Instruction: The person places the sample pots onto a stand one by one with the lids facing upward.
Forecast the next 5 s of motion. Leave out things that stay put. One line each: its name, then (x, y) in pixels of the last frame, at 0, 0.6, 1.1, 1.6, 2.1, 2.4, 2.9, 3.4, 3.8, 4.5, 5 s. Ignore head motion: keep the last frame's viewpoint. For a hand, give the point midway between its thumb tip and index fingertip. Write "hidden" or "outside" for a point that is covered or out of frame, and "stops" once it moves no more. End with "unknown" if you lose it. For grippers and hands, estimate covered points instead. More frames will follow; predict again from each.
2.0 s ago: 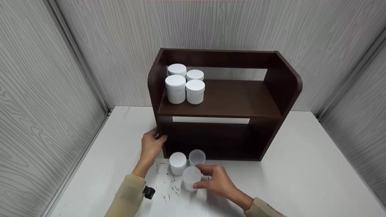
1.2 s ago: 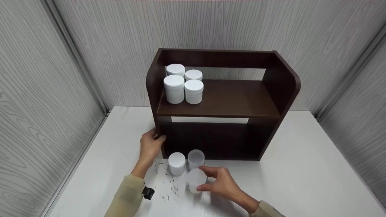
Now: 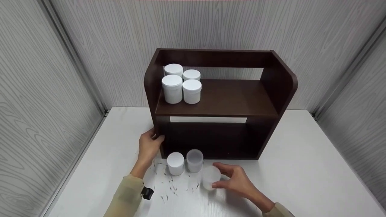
translucent plastic sample pot: (211, 178) (215, 175) (215, 174) (217, 175) (221, 171) (223, 167) (226, 156) (228, 146) (229, 134) (229, 104) (227, 89)
right hand: (210, 170) (215, 168) (214, 167) (216, 168) (220, 165) (222, 160) (225, 149) (227, 139) (229, 126) (229, 95) (226, 78)

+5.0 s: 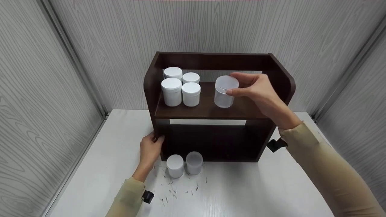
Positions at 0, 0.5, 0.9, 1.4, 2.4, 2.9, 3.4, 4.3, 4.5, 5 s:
translucent plastic sample pot: (226, 92) (219, 84) (215, 82) (212, 82) (210, 81) stops
right hand: (225, 81) (219, 73) (214, 70) (211, 71) (208, 71) (208, 71) (213, 69) (229, 125) (232, 141) (228, 157)

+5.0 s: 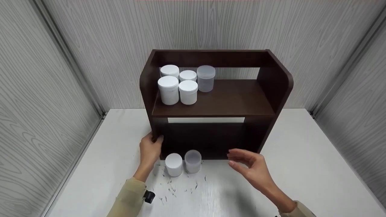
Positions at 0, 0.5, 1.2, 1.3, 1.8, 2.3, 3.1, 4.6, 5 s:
translucent plastic sample pot: (192, 162) (192, 162) (192, 162) (192, 162) (192, 162) (192, 162) (193, 162) (200, 167) (208, 171)
right hand: (227, 155) (222, 158) (222, 160) (222, 161) (217, 160) (208, 159) (194, 154) (198, 161) (206, 164)

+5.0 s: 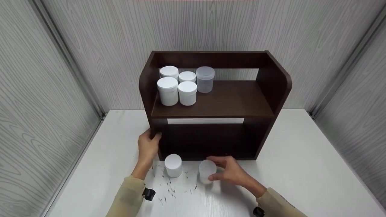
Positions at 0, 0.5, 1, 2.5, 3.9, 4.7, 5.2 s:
translucent plastic sample pot: (207, 172) (211, 174) (216, 174) (217, 175) (226, 156) (227, 138) (224, 123)
right hand: (205, 165) (209, 167) (214, 167) (216, 167) (225, 149) (227, 130) (224, 114)

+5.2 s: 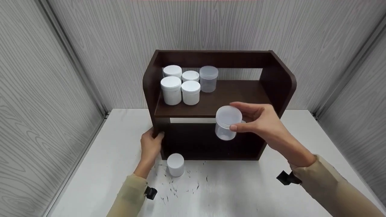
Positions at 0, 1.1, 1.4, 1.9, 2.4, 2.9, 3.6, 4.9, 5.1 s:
translucent plastic sample pot: (228, 122) (220, 90) (215, 89) (212, 89) stops
right hand: (227, 113) (220, 79) (214, 77) (210, 77) (209, 78) (209, 79) (210, 79) (223, 96) (224, 112)

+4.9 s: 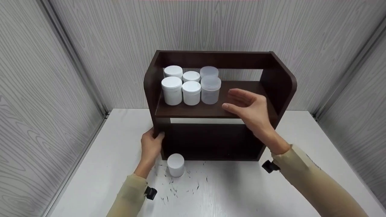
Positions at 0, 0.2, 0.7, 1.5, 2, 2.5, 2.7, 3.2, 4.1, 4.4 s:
right hand: (224, 96) (224, 112) (227, 144) (228, 162) (222, 165) (211, 166) (205, 166) (190, 163) (176, 158) (174, 158)

